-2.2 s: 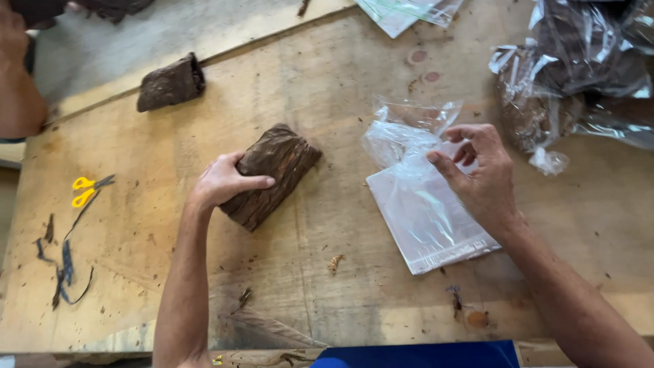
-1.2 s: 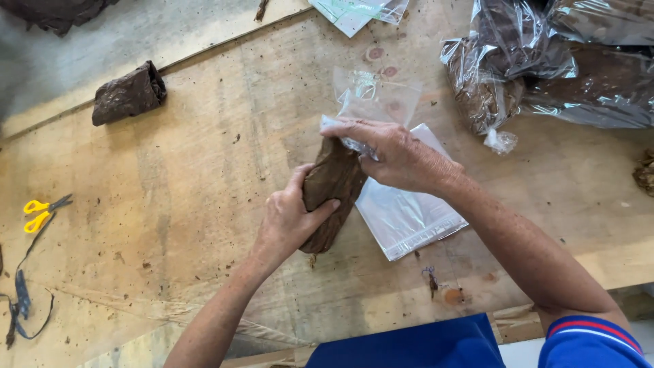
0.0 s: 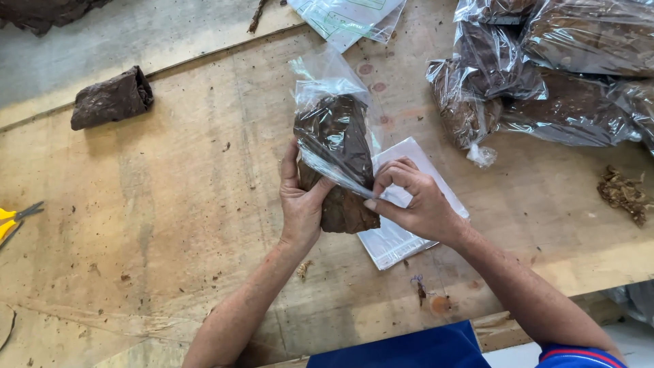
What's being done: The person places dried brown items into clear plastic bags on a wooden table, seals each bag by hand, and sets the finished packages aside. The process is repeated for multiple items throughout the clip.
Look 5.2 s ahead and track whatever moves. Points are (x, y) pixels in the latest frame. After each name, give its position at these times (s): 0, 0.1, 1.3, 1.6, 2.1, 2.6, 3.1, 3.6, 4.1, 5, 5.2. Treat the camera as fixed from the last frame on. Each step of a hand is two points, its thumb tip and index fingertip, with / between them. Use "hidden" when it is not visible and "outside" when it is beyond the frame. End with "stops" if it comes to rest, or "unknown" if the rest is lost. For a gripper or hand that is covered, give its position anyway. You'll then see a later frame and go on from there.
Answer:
rolled bundle of dried brown leaves: (335, 164) (335, 161) (377, 123) (353, 110) (347, 92) (380, 129) (380, 133) (370, 141) (366, 136) (363, 140) (362, 134)
clear plastic bag: (333, 125) (332, 121) (377, 111) (353, 104) (347, 95) (375, 134) (372, 138) (349, 156) (353, 152) (349, 151) (351, 140)
left hand: (336, 172)/(299, 136) (333, 170)/(296, 136) (369, 186)/(373, 171) (347, 166)/(345, 161) (352, 149)/(351, 144) (366, 155)/(361, 148) (339, 140)/(346, 138) (271, 182)/(257, 165) (314, 205)/(319, 180) (283, 159)/(278, 160) (273, 138)/(269, 134)
right hand: (367, 203)/(375, 196) (367, 202)/(378, 194) (393, 158)/(418, 168) (376, 177)/(395, 176) (371, 190)/(383, 187) (364, 136)/(350, 109) (344, 165)/(332, 135) (330, 175)/(329, 140) (349, 205)/(333, 132) (335, 209)/(319, 149) (344, 172)/(328, 147)

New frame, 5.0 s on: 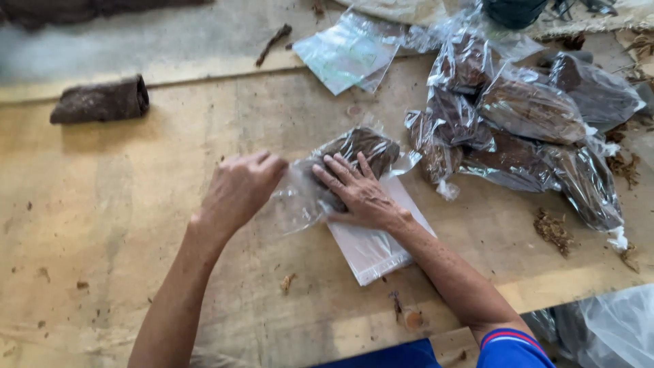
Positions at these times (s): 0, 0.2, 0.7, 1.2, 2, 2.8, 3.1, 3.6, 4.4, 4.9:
rolled bundle of dried brown leaves: (353, 166) (352, 161) (338, 188) (336, 208) (340, 210) (328, 222) (335, 221) (335, 248) (337, 258) (338, 284)
clear plastic bag: (339, 174) (342, 164) (338, 164) (333, 190) (334, 192) (323, 206) (333, 207) (336, 232) (337, 241) (338, 278)
left hand: (283, 172)/(278, 172) (283, 149)/(279, 146) (340, 151)/(330, 138) (319, 149)/(311, 162) (317, 187)/(313, 151) (313, 159)/(299, 157) (322, 151)/(316, 146) (362, 149)/(359, 146) (326, 128)/(326, 124) (343, 203)/(385, 186)
right hand: (321, 226)/(313, 169) (333, 192)/(322, 167) (368, 100)/(343, 128) (332, 156)/(333, 158) (345, 193)/(343, 161) (361, 140)/(359, 141) (355, 161)/(335, 155) (333, 212)/(317, 212) (337, 204)/(339, 212) (344, 214)/(339, 208)

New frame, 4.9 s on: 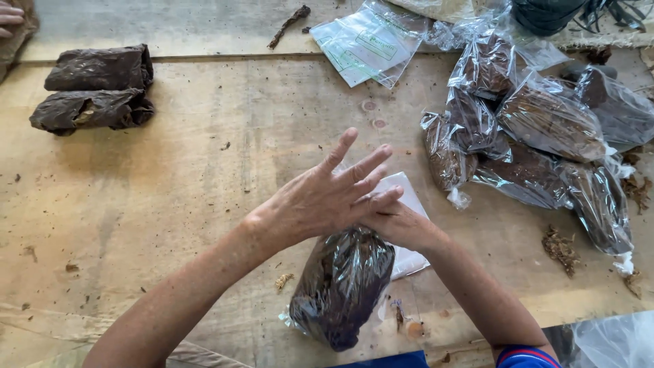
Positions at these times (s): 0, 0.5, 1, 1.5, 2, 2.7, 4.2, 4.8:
rolled bundle of dried brown leaves: (342, 284) (346, 279) (334, 224) (341, 217) (342, 216) (341, 220) (358, 264) (393, 131)
clear plastic bag: (342, 278) (347, 271) (341, 215) (347, 209) (348, 206) (348, 212) (365, 255) (377, 135)
left hand: (355, 203)/(404, 190) (332, 196)/(328, 197) (376, 267)/(380, 217) (376, 261)/(382, 215) (379, 256)/(385, 212) (378, 258)/(385, 214) (431, 171)/(429, 170) (343, 134)/(347, 125)
right hand: (354, 214)/(348, 207) (346, 228)/(356, 230) (365, 165)/(354, 179) (367, 168)/(357, 166) (378, 165)/(368, 178) (382, 166)/(371, 183) (361, 226)/(355, 172) (404, 125)/(407, 116)

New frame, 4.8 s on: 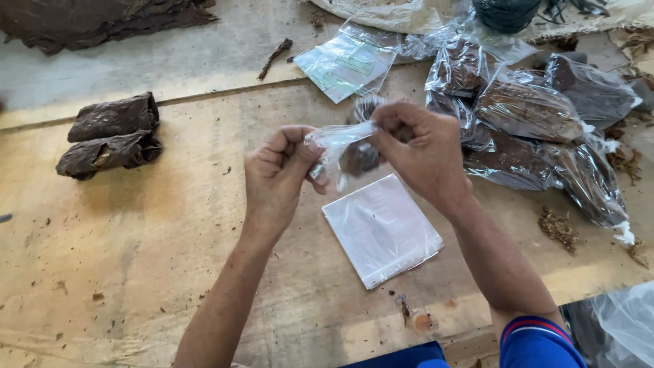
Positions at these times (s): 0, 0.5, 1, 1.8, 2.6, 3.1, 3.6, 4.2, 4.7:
rolled bundle of dried brown leaves: (363, 138) (361, 242) (356, 222) (342, 163) (326, 176) (328, 177) (331, 177) (327, 174) (329, 170)
clear plastic bag: (349, 143) (363, 234) (358, 216) (349, 157) (336, 167) (346, 150) (338, 171) (335, 168) (334, 166)
left hand: (318, 146)/(322, 138) (370, 169)/(371, 161) (363, 161)/(372, 162) (359, 163)/(354, 156) (334, 159)/(336, 156) (341, 162)/(344, 160) (344, 176)/(346, 160) (340, 169)/(345, 158) (342, 170)/(347, 151)
right hand: (373, 131)/(374, 124) (401, 195)/(403, 176) (375, 157)/(371, 154) (360, 142)/(352, 138) (352, 163)/(347, 164) (354, 158)/(350, 161) (355, 170)/(352, 169) (352, 165)/(348, 159) (356, 157)/(349, 158)

